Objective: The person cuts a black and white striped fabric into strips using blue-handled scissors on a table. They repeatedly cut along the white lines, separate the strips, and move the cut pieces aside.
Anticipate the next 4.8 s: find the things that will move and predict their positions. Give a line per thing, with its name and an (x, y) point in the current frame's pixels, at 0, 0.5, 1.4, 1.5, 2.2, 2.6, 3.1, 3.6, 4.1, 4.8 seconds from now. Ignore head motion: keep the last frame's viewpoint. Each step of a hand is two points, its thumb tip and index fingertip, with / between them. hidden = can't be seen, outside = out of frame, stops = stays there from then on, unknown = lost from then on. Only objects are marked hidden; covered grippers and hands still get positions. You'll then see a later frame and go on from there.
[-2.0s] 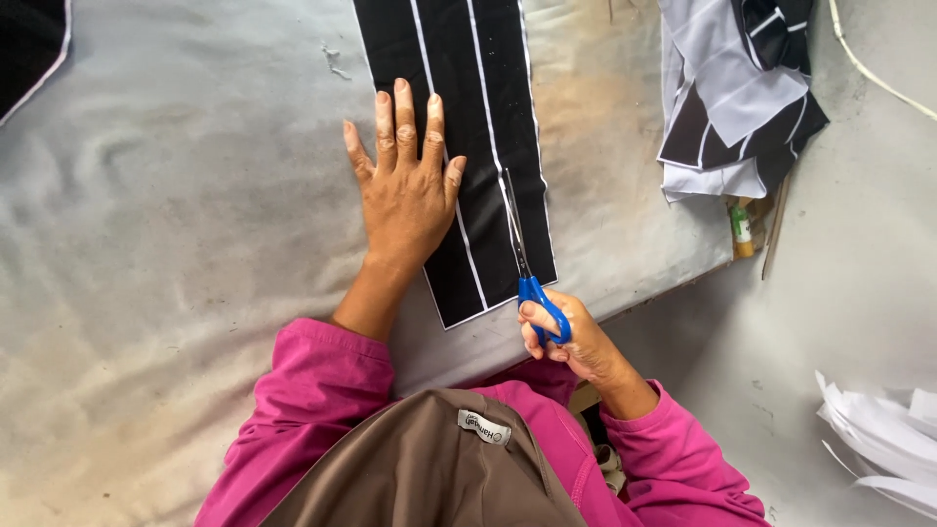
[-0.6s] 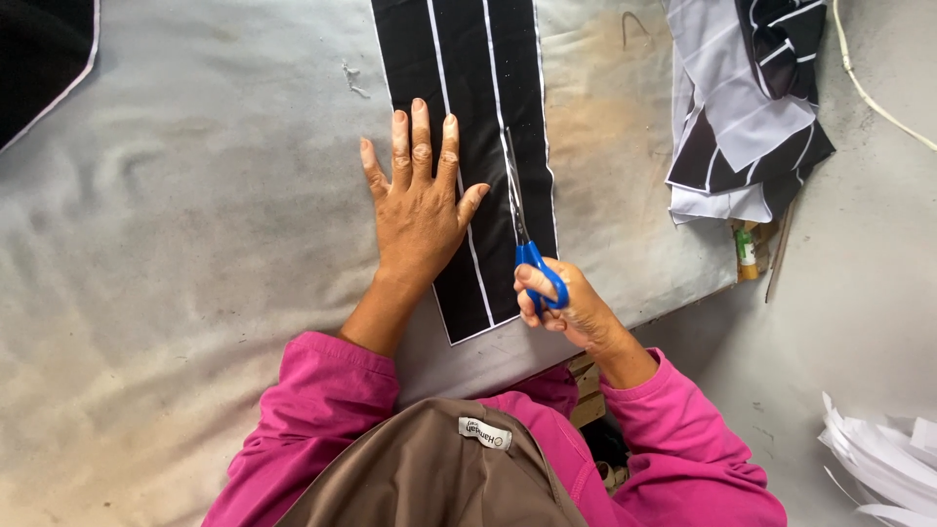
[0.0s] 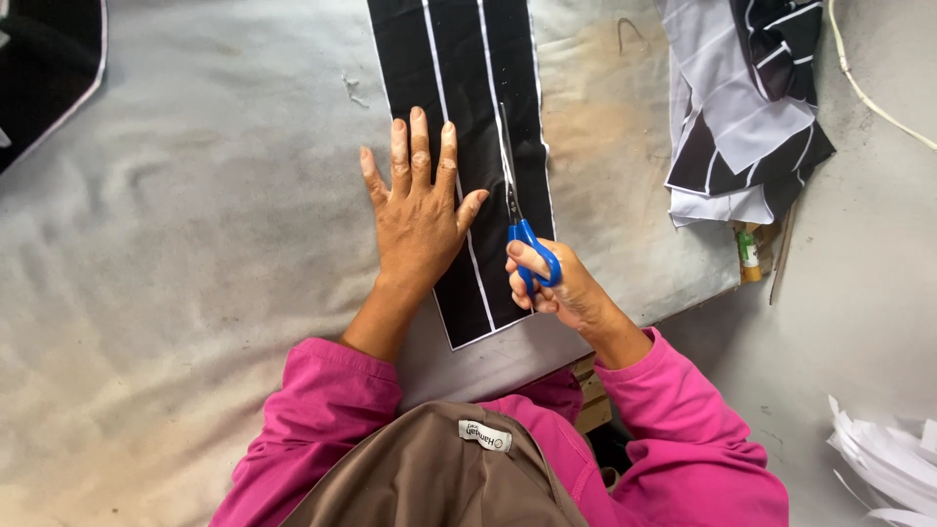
blue-handled scissors: (517, 218) (515, 194) (511, 153) (509, 143) (504, 110) (506, 80) (642, 189) (648, 181) stops
black fabric panel with white lines: (468, 164) (468, 164) (468, 164) (468, 164) (468, 164) (468, 164) (479, 173) (537, 309) (537, 309) (484, 228)
black fabric strip with white edges: hidden hidden hidden hidden hidden hidden (530, 170) (490, 145) outside hidden
left hand: (486, 189)/(450, 125) (487, 190)/(450, 126) (486, 190)/(450, 126) (486, 191)/(450, 127) (487, 191)/(451, 126) (486, 190)/(450, 125) (534, 248)/(549, 211) (416, 189)/(447, 178) (27, 63)/outside (427, 49)/(436, 55)
right hand: (509, 237)/(509, 264) (507, 211)/(505, 241) (503, 169)/(502, 203) (498, 159)/(499, 196) (490, 133)/(497, 166) (494, 100)/(501, 139) (615, 206)/(638, 204) stops

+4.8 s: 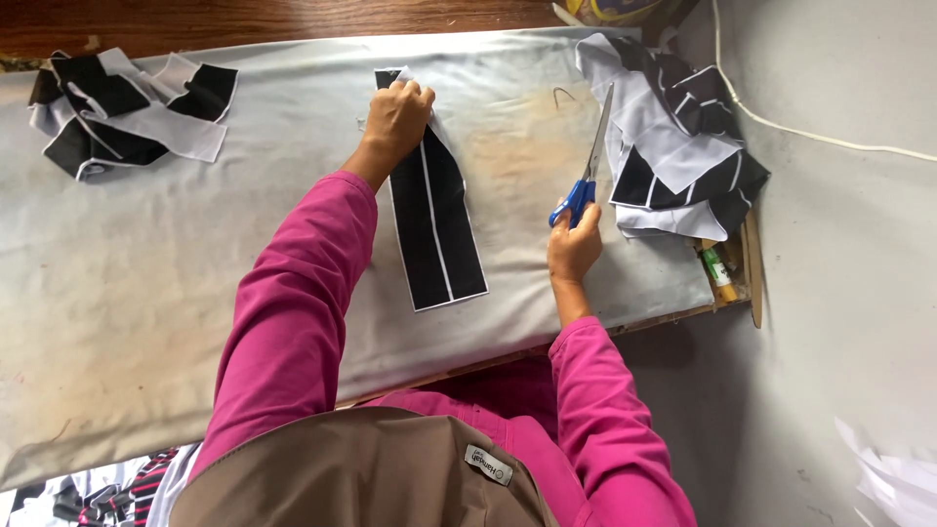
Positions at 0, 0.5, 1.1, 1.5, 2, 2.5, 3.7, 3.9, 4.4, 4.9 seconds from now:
blue-handled scissors: (586, 181) (586, 181) (587, 179) (591, 181) (505, 381) (476, 372) (471, 347) (467, 338) (466, 324) (462, 311)
black fabric panel with white lines: (429, 190) (445, 160) (443, 160) (448, 174) (453, 199) stops
left hand: (415, 103)/(421, 106) (444, 69)/(457, 53) (461, 288)/(462, 269) (481, 286)/(477, 281) (439, 215)/(437, 185) (431, 202)/(424, 166) stops
right hand: (563, 204)/(581, 206) (564, 204)/(580, 208) (567, 201)/(581, 205) (570, 202)/(582, 207) (522, 418)/(490, 417) (481, 399)/(461, 408) (471, 372)/(464, 384) (465, 362)/(463, 377) (462, 346)/(459, 364) (458, 333)/(457, 352)

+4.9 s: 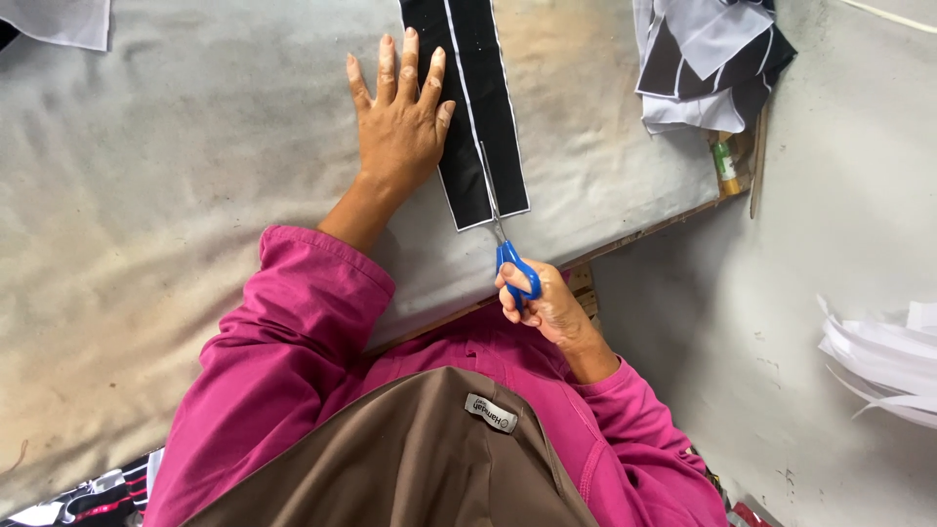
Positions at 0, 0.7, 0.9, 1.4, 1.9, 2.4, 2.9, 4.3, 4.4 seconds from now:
blue-handled scissors: (504, 240) (501, 227) (497, 210) (492, 190) (488, 174) (482, 157) (477, 138) (472, 68) (469, 66)
left hand: (451, 102)/(442, 51) (451, 101)/(440, 49) (451, 99)/(441, 48) (451, 101)/(439, 49) (452, 102)/(440, 48) (453, 103)/(427, 41) (455, 103)/(427, 41) (497, 160)/(482, 98) (497, 163)/(485, 107)
right hand: (504, 266)/(500, 285) (500, 258)/(501, 274) (501, 235)/(496, 256) (495, 214)/(490, 238) (484, 199)/(487, 223) (481, 180)/(482, 206) (472, 162)/(477, 188) (478, 79)/(474, 126) (474, 77)/(471, 125)

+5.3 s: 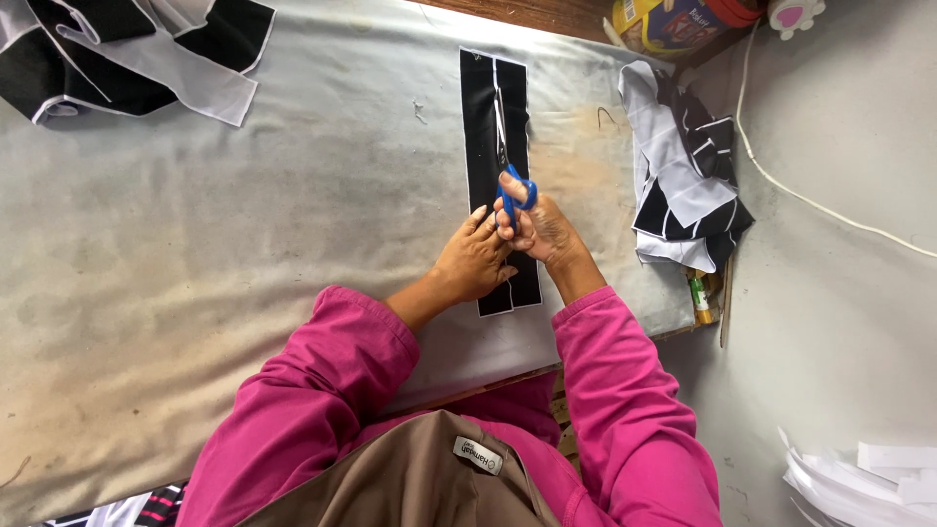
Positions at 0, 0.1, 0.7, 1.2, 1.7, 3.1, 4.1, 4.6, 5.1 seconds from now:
blue-handled scissors: (505, 162) (507, 157) (502, 141) (504, 126) (502, 113) (588, 147) stops
bunch of black and white fabric strips: (135, 53) (135, 53) (135, 53) (135, 53) (135, 53) (156, 58) outside (412, 43) (412, 43)
left hand: (518, 275)/(519, 235) (518, 275)/(519, 235) (518, 274)/(524, 227) (516, 272)/(524, 224) (516, 271)/(524, 223) (133, 17)/outside (133, 5)/outside (412, 237)/(394, 186) (517, 340)/(520, 295)
right hand: (503, 171)/(493, 204) (506, 163)/(493, 200) (498, 144)/(489, 179) (498, 131)/(490, 166) (494, 123)/(493, 152) (547, 254)/(575, 232) (546, 248)/(571, 229) (546, 254)/(572, 237) (669, 215)/(687, 205)

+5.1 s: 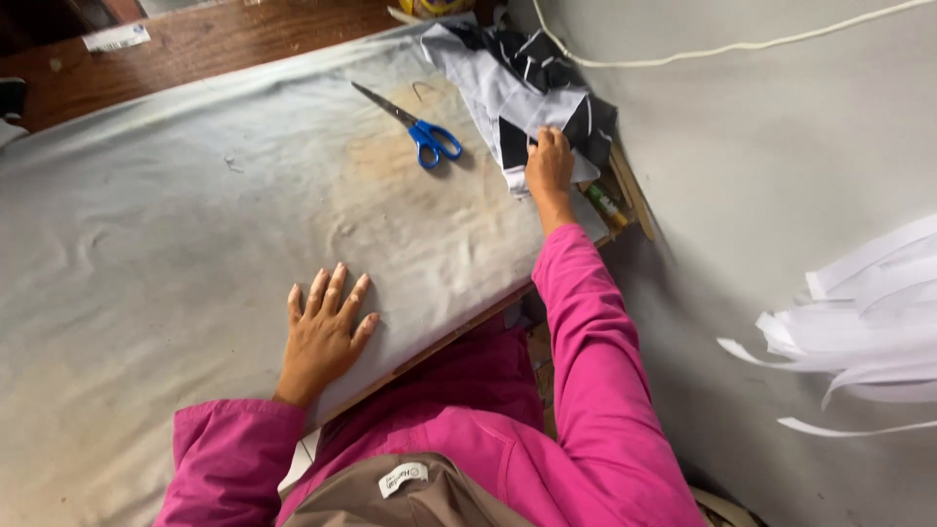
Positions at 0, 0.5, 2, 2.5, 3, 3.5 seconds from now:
black striped fabric with pale reverse: (530, 95) (530, 94) (394, 323) (442, 355) (445, 352) (451, 375)
left hand: (376, 320)/(366, 280) (374, 318)/(367, 281) (375, 287)/(367, 285) (439, 355)/(435, 347) (439, 340)/(442, 326) (462, 368)/(469, 336)
right hand: (531, 146)/(540, 130) (564, 127)/(563, 124) (401, 404)/(403, 413) (480, 338)/(473, 344) (489, 325)/(475, 328) (459, 363)/(452, 359)

